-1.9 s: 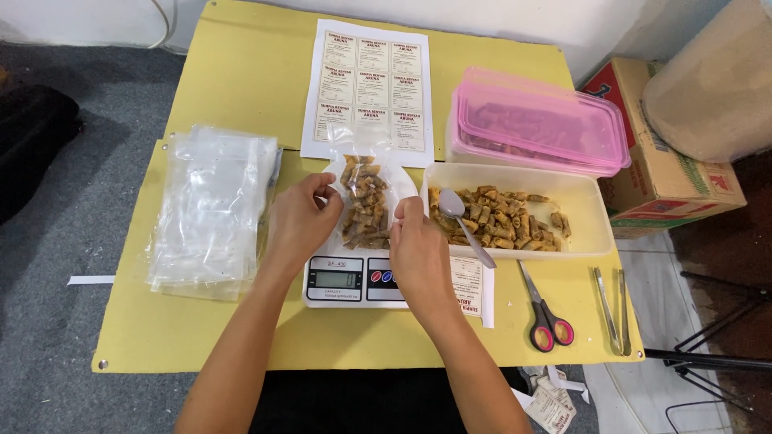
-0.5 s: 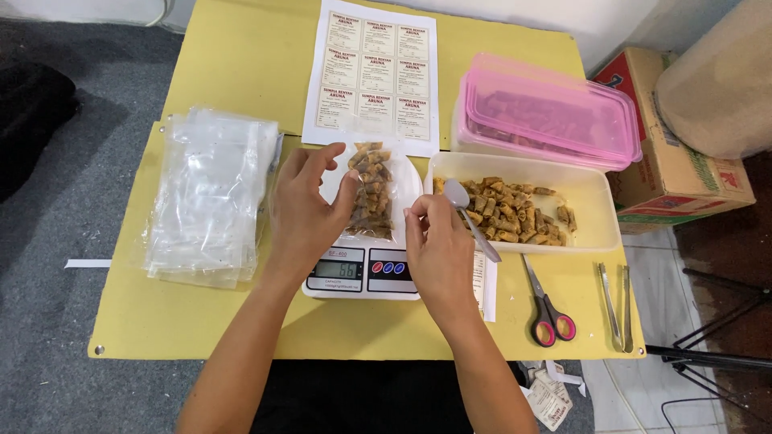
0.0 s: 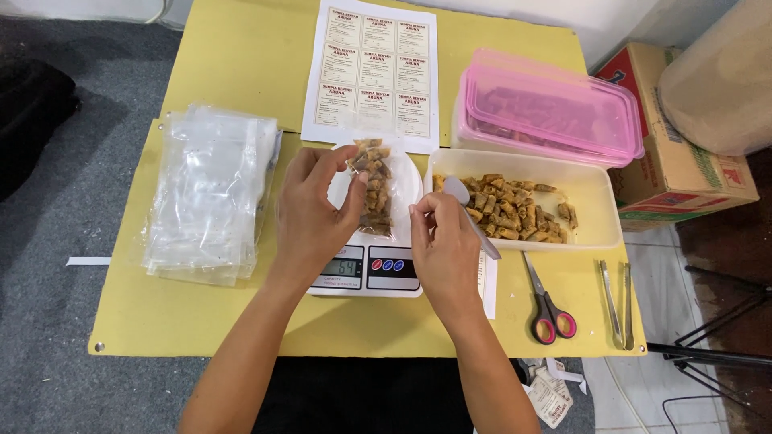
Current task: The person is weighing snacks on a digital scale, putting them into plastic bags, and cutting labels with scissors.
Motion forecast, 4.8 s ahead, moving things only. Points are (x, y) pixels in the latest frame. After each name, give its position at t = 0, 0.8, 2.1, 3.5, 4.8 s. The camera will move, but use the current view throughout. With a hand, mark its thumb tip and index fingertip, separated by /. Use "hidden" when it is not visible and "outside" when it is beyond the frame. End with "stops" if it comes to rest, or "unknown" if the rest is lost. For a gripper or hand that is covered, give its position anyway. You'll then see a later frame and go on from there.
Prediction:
single printed paper label: (485, 282) (485, 282) (477, 276) (471, 256) (451, 222)
black and pink scissors: (544, 304) (544, 304) (544, 304) (553, 304) (478, 308)
left hand: (358, 175)/(358, 151) (417, 256)/(429, 239) (453, 338)/(483, 302) (442, 266)/(444, 244) (435, 242)/(436, 215)
right hand: (416, 207)/(421, 212) (528, 257)/(542, 260) (494, 284)/(511, 262) (558, 329)/(564, 313) (472, 345)/(454, 312)

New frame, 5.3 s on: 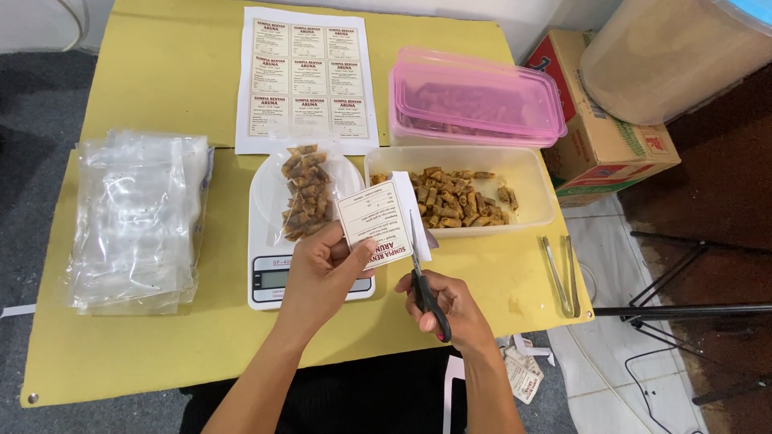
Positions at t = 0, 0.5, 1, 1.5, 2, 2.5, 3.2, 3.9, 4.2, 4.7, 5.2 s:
left hand: (379, 246)/(375, 221) (379, 252)/(379, 229) (376, 256)/(374, 231) (376, 255)/(381, 248) (376, 256)/(373, 264) (376, 255)/(370, 267) (377, 255)/(379, 260) (378, 254)/(384, 254) (377, 255)/(385, 251) (377, 258)/(378, 261) (377, 257)/(383, 255)

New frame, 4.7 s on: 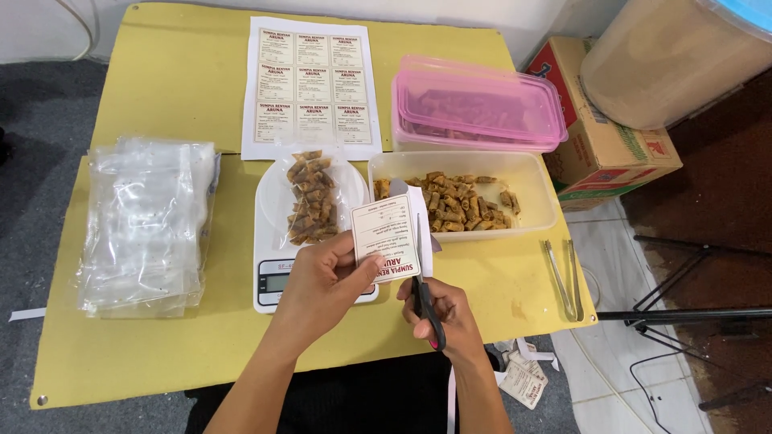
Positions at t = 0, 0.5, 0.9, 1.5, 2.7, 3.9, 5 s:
left hand: (380, 261)/(382, 264) (380, 261)/(386, 258) (380, 262)/(389, 252) (381, 262)/(389, 260) (383, 267)/(393, 258) (385, 268)/(398, 253) (386, 272)/(399, 252)

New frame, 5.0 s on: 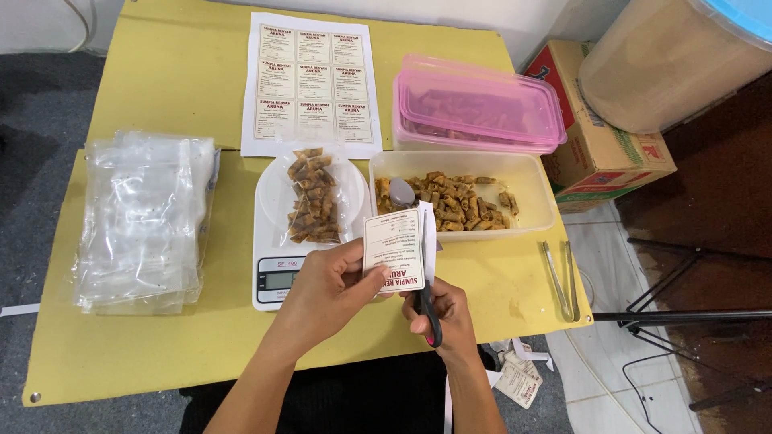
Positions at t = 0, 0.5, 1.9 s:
right hand: (415, 324)/(400, 293) (414, 325)/(396, 273) (418, 327)/(405, 259)

